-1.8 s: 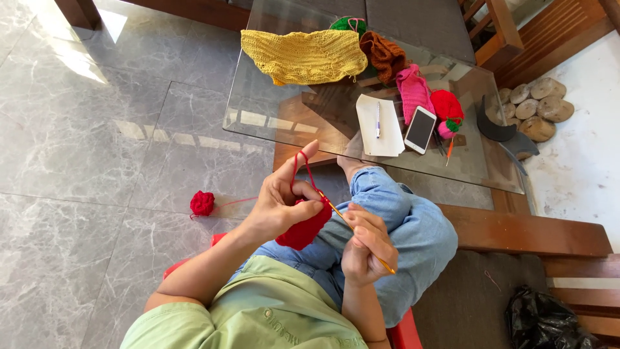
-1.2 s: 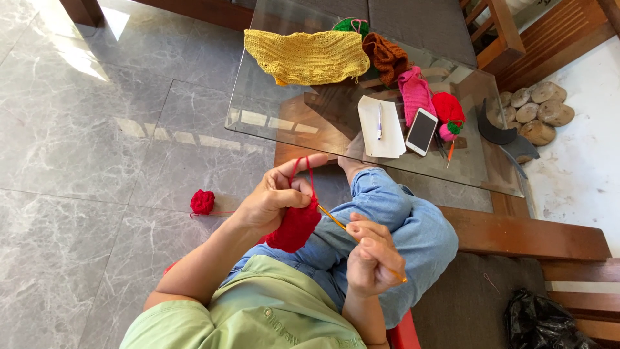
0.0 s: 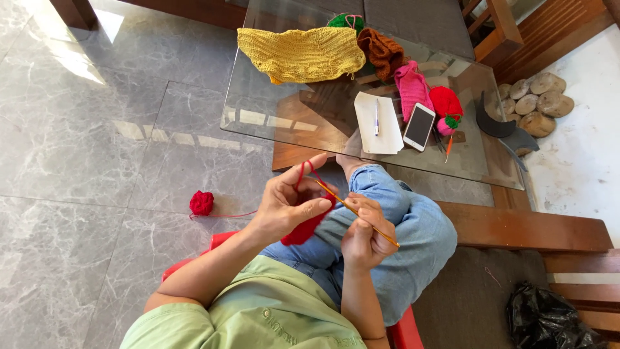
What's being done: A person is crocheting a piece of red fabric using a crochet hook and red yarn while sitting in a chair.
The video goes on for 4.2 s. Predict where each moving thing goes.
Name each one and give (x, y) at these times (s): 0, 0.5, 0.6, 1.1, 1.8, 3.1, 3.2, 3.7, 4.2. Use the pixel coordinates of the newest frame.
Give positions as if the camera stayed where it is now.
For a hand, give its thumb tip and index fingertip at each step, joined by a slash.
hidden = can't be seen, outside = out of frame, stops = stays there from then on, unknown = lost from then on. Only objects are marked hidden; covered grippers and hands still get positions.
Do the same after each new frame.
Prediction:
gold crochet hook: (356, 212) (349, 217) (352, 223) (364, 230) (370, 216) (344, 219) (339, 219) (341, 217) (347, 211)
red crocheted fabric piece: (308, 224) (297, 221) (296, 219) (291, 225) (303, 224) (304, 227) stops
left hand: (333, 207)/(325, 153) (316, 194)/(309, 153) (314, 194)/(309, 154) (307, 203)/(318, 172) (323, 203)/(322, 168) (322, 200)/(302, 143) (322, 198)/(297, 141) (326, 207)/(306, 144) (325, 205)/(310, 146)
right hand: (362, 216)/(359, 215) (348, 227)/(349, 219) (352, 233)/(352, 223) (370, 237)/(366, 229) (378, 224)/(376, 218) (344, 233)/(345, 223) (333, 229)/(337, 224) (339, 234)/(341, 225) (349, 218)/(348, 210)

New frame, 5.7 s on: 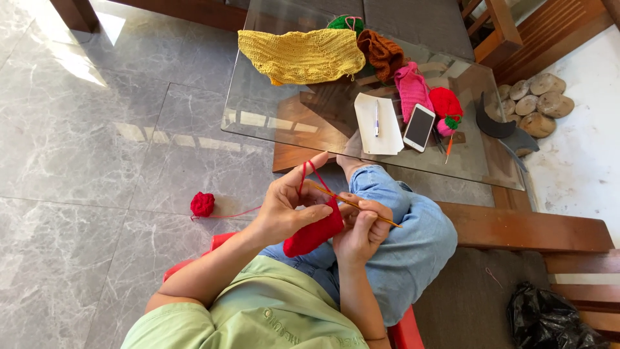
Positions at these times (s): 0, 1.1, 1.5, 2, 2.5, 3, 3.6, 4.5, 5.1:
gold crochet hook: (356, 206) (354, 224) (359, 229) (362, 231) (355, 171) (382, 155) (384, 167) (367, 187) (364, 181)
red crocheted fabric piece: (314, 231) (290, 221) (288, 224) (288, 224) (309, 212) (289, 173) (329, 204) (333, 218) (336, 205)
left hand: (332, 213)/(325, 154) (313, 199)/(313, 154) (308, 202)/(318, 167) (310, 201)/(318, 172) (341, 175)/(340, 144) (359, 171)/(370, 152) (353, 182)/(358, 141) (350, 196)/(338, 146) (351, 202)/(345, 154)
right hand: (375, 213)/(366, 207) (360, 237)/(354, 225) (370, 240)/(363, 230) (372, 244)/(363, 234) (371, 169)/(356, 171) (394, 147)/(383, 155) (402, 164)/(389, 166) (381, 186)/(376, 189) (379, 187)/(370, 182)

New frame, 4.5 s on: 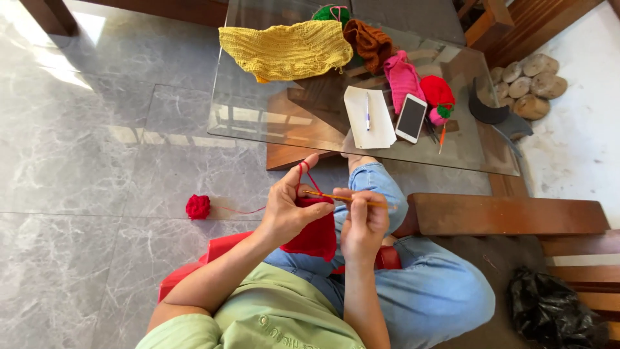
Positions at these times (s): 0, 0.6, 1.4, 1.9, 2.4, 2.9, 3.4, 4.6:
gold crochet hook: (347, 199) (345, 192) (363, 205) (364, 209) (363, 211) (337, 233) (321, 221) (346, 209)
red crocheted fabric piece: (313, 234) (314, 221) (297, 237) (297, 236) (294, 237) (295, 217) (301, 222) (306, 242)
left hand: (329, 210)/(315, 157) (330, 217)/(321, 166) (307, 216)/(323, 186) (311, 222)/(325, 195) (309, 222)/(324, 196) (310, 203)/(318, 186) (318, 203)/(308, 161) (321, 229)/(328, 190)
right hand: (361, 198)/(357, 200) (361, 197)/(351, 191) (379, 202)/(366, 203) (377, 208)/(365, 208) (375, 210)/(363, 209) (328, 234)/(323, 226) (311, 225)/(315, 214) (356, 211)/(344, 211)

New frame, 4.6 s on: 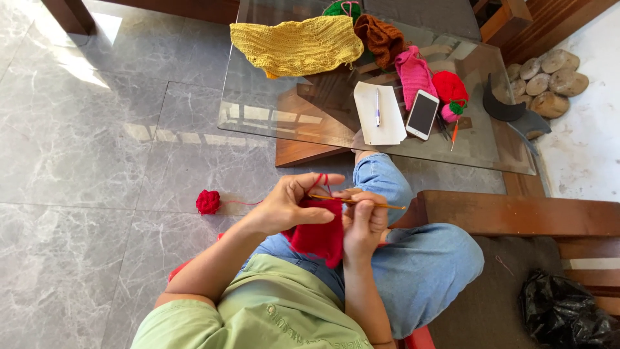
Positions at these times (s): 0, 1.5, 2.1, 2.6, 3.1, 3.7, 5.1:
gold crochet hook: (357, 202) (364, 213) (377, 212) (349, 206) (364, 217) (377, 234) (367, 246)
red crocheted fabric piece: (317, 234) (309, 239) (303, 243) (319, 237) (308, 240) (294, 242) (287, 250)
left hand: (332, 221)/(340, 182) (330, 207)/(318, 150) (324, 211)/(332, 163) (339, 207)/(330, 158) (330, 209)/(328, 163) (316, 208)/(333, 172) (313, 221)/(336, 191)
right hand: (368, 203)/(355, 204) (373, 215)/(366, 213) (392, 213)/(383, 211) (343, 209)/(347, 205) (369, 221)/(364, 213) (382, 237)/(375, 230) (363, 251)/(358, 242)

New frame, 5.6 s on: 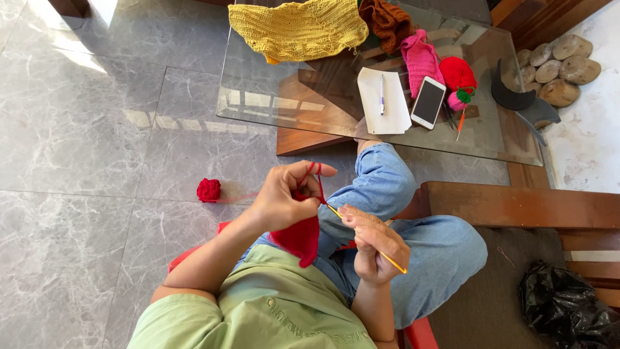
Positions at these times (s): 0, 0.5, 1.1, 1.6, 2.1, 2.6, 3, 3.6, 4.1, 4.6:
gold crochet hook: (365, 238) (366, 229) (381, 228) (383, 227) (386, 241) (402, 211) (393, 215) (402, 210) (395, 213) (393, 214)
red crocheted fabric piece: (297, 238) (282, 183) (307, 217) (295, 240) (287, 238) (319, 223) (324, 228) (328, 221) (330, 226) (328, 227)
left hand: (318, 205)/(335, 173) (324, 194)/(341, 182) (321, 201)/(337, 173) (324, 213)/(342, 184) (308, 208)/(337, 181) (332, 197)/(338, 170) (333, 197)/(338, 184) (339, 199)/(339, 147) (335, 194)/(339, 182) (332, 196)/(336, 187)
right hand: (357, 242)/(355, 232) (359, 234)/(358, 224) (378, 229)/(373, 223) (382, 231)/(379, 224) (387, 249)/(376, 244) (403, 208)/(400, 205) (401, 217)/(394, 210) (411, 209)/(401, 204) (402, 216)/(392, 209) (401, 216)/(390, 209)

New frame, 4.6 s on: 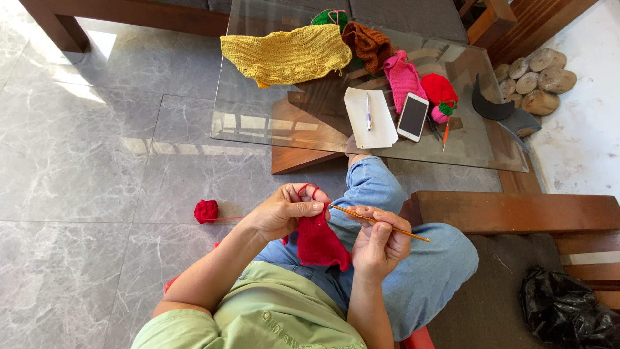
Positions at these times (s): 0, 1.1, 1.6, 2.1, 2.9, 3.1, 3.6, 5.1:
gold crochet hook: (380, 223) (360, 212) (351, 207) (360, 204) (376, 216) (374, 210) (360, 201) (387, 229)
red crocheted fabric piece: (320, 239) (317, 232) (319, 227) (317, 232) (310, 241) (312, 232) (304, 218) (330, 240)
left hand: (322, 209)/(325, 200) (321, 204)/(320, 173) (329, 219)/(297, 150) (330, 218)/(305, 148) (323, 219)/(307, 149) (313, 200)/(294, 143) (316, 189)/(302, 150) (333, 193)/(327, 170)
right hand: (387, 225)/(377, 219) (367, 218)/(361, 210) (352, 207)/(349, 201) (375, 206)/(367, 199) (386, 214)/(377, 211) (386, 210)/(376, 206) (372, 199)/(363, 196) (383, 223)/(372, 218)

